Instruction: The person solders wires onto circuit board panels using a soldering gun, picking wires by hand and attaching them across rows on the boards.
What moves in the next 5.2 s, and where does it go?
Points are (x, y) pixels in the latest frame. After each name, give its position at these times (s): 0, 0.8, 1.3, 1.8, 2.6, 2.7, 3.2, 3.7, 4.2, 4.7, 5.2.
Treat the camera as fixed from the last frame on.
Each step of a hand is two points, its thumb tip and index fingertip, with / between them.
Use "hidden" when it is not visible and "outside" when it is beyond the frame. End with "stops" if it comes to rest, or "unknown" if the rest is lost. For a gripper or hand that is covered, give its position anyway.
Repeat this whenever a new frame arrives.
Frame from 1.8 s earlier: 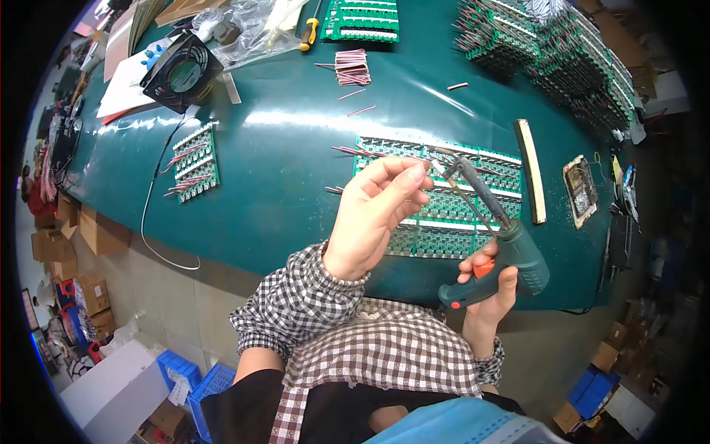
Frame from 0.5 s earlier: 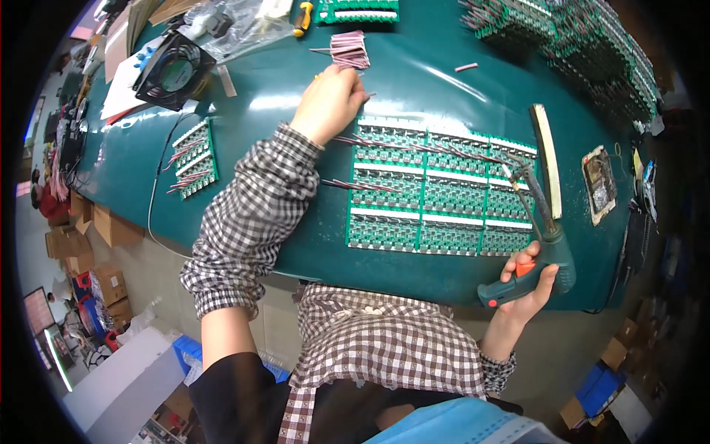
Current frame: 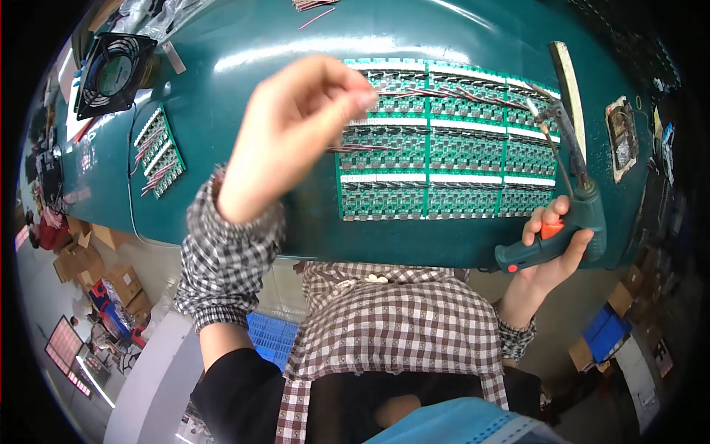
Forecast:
green soldering gun: (585, 206) (574, 228) (564, 232) (545, 237) (532, 235) (532, 234) (533, 234) (531, 235) (532, 232) (530, 233) (537, 238)
left hand: (359, 98)/(356, 93) (403, 149)/(402, 145) (411, 145)/(409, 142) stops
right hand: (591, 237)/(556, 201) (572, 265)/(550, 220) (560, 268)/(542, 225) (527, 272)/(526, 234) (511, 268)/(513, 235) stops

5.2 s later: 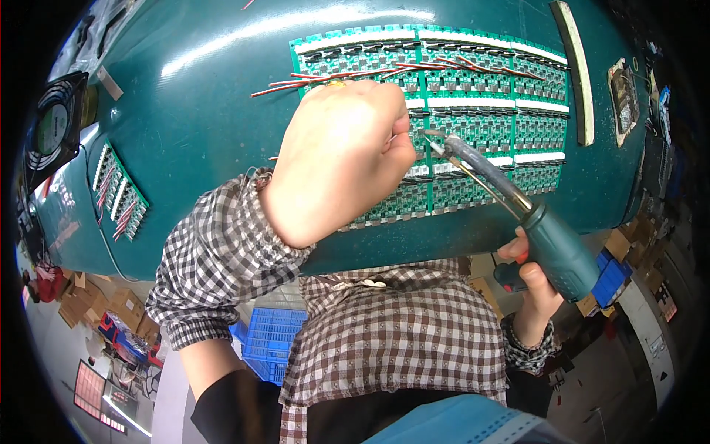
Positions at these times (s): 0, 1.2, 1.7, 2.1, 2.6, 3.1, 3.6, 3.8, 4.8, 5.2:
green soldering gun: (548, 230) (538, 232) (540, 230) (538, 230) (536, 232) (554, 224) (557, 213) (555, 213) (549, 235) (543, 240)
left hand: (391, 132)/(389, 131) (388, 139)/(389, 136) (389, 136)/(390, 135) (388, 137)/(390, 136) (387, 140)/(391, 140) (381, 132)/(380, 131) (397, 144)/(393, 144) (374, 132)/(372, 132) (385, 140)/(389, 140) (381, 142)/(388, 142)
right hand: (522, 270)/(523, 225) (517, 273)/(519, 227) (517, 271)/(521, 225) (516, 271)/(520, 225) (509, 274)/(521, 225) (531, 263)/(529, 225) (544, 237)/(536, 215) (540, 233)/(528, 207) (527, 280)/(520, 235) (515, 283)/(522, 230)

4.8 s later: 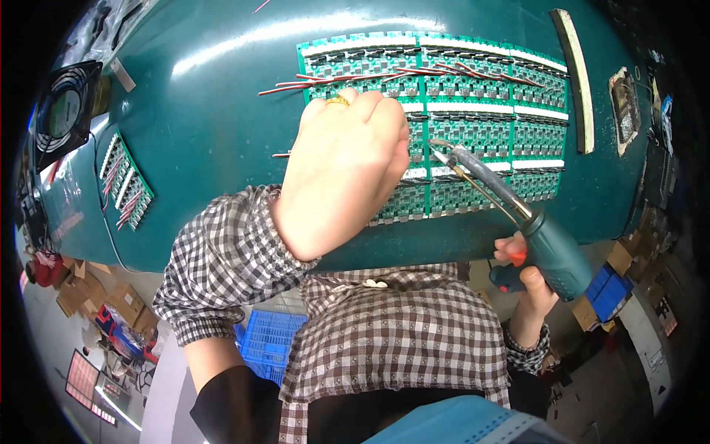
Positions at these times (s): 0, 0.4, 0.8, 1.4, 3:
green soldering gun: (545, 236) (540, 242) (537, 233) (585, 212) (570, 222)
left hand: (387, 141)/(390, 140) (383, 143)/(389, 143) (387, 139)/(392, 134) (467, 64)/outside (384, 151)/(390, 145)
right hand: (523, 280)/(517, 236) (512, 283)/(520, 233) (502, 277)/(521, 224) (586, 239)/(556, 205) (562, 267)/(539, 217)

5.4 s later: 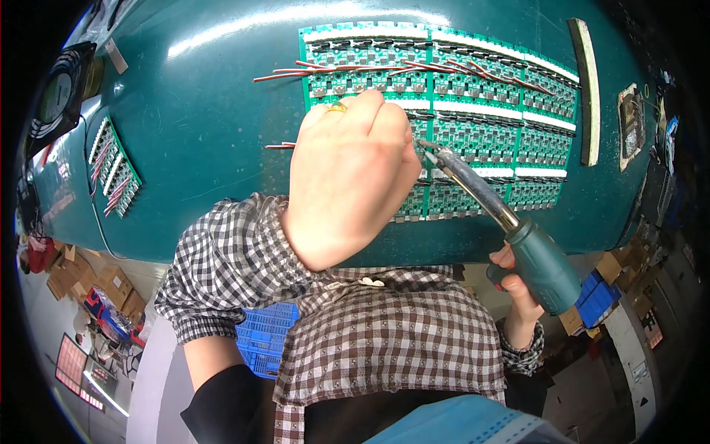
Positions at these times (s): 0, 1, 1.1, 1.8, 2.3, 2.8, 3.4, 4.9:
green soldering gun: (531, 244) (593, 219) (594, 213) (591, 210) (594, 209) (592, 205) (572, 205) (588, 204)
green circuit board panel: (367, 118) (367, 118) (367, 118) (367, 118) (367, 118) (367, 118) (336, 159) (460, 41)
short red and white wire: hidden (395, 149) (394, 147) (392, 147) (395, 149) (395, 149) hidden (564, 104)
left hand: (394, 146)/(397, 139) (370, 185)/(408, 151) (367, 187)/(410, 149) (368, 188)/(410, 149) (369, 188)/(405, 156) (370, 80)/(388, 30) (306, 122)/(295, 83) unknown
right hand: (496, 284)/(509, 241) (595, 251)/(564, 211) (599, 244)/(569, 206) (596, 242)/(566, 202) (600, 242)/(571, 202) (598, 239)/(568, 202) (580, 218)/(555, 194) (592, 224)/(568, 199)

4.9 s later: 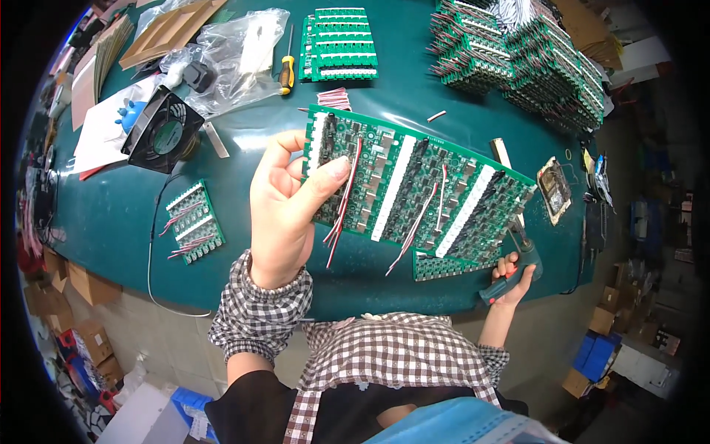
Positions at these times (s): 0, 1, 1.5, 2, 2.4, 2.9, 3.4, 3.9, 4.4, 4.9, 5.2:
green soldering gun: (528, 255) (503, 246) (515, 241) (521, 261) (516, 248) (516, 245) (512, 253) (524, 260) (518, 270) hidden hidden
green circuit board panel: (410, 191) (365, 169) (367, 171) (369, 173) (391, 208) (382, 208) (366, 223) (368, 266) (375, 290) (387, 283) (386, 279)
short red and white wire: (443, 196) hidden hidden hidden hidden hidden hidden (392, 261) (401, 285) (409, 279) (408, 277)
left hand: (338, 161)/(320, 135) (397, 144)/(408, 115) (481, 172)/(493, 154) (336, 139)/(343, 122) (349, 188)/(363, 178) (320, 199)/(343, 193) (314, 208)/(319, 175) (304, 242)/(294, 218) (319, 271)/(307, 244) (334, 265)/(322, 241) (333, 262)/(321, 238)
right hand: (535, 267)/(513, 258) (511, 237)/(489, 231) (518, 230)/(498, 226) (523, 245)/(501, 235) (522, 237)/(501, 231) (520, 238)/(499, 232) (519, 247)/(499, 236) (531, 271)/(509, 258) (527, 280)/(503, 267) unknown

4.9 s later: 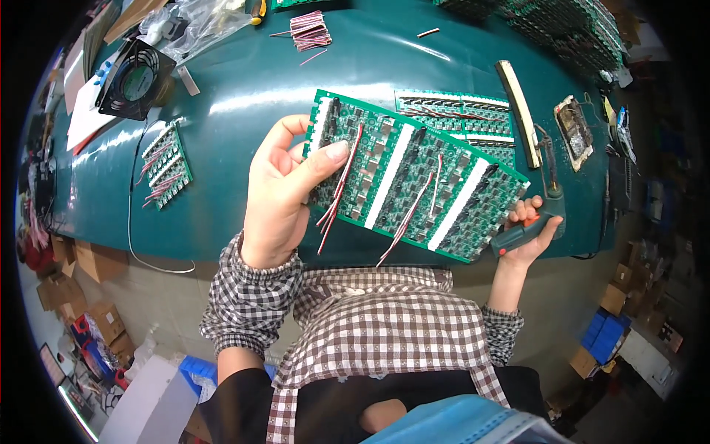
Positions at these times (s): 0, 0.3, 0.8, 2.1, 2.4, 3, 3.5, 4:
green soldering gun: hidden hidden hidden (554, 213) (555, 207) (555, 196) (551, 169) (512, 201)
green circuit board panel: (410, 178) (408, 172) (281, 182) (316, 138) (322, 143) stops
short red and white wire: (437, 183) (435, 179) (292, 188) hidden hidden hidden hidden hidden
left hand: (340, 146)/(327, 124) (338, 142)/(325, 121) (263, 120)/(264, 106) (323, 223)/(342, 165) (345, 227)/(360, 170) (343, 213)/(365, 171) (339, 126)/(349, 108) (358, 96)/(372, 94)

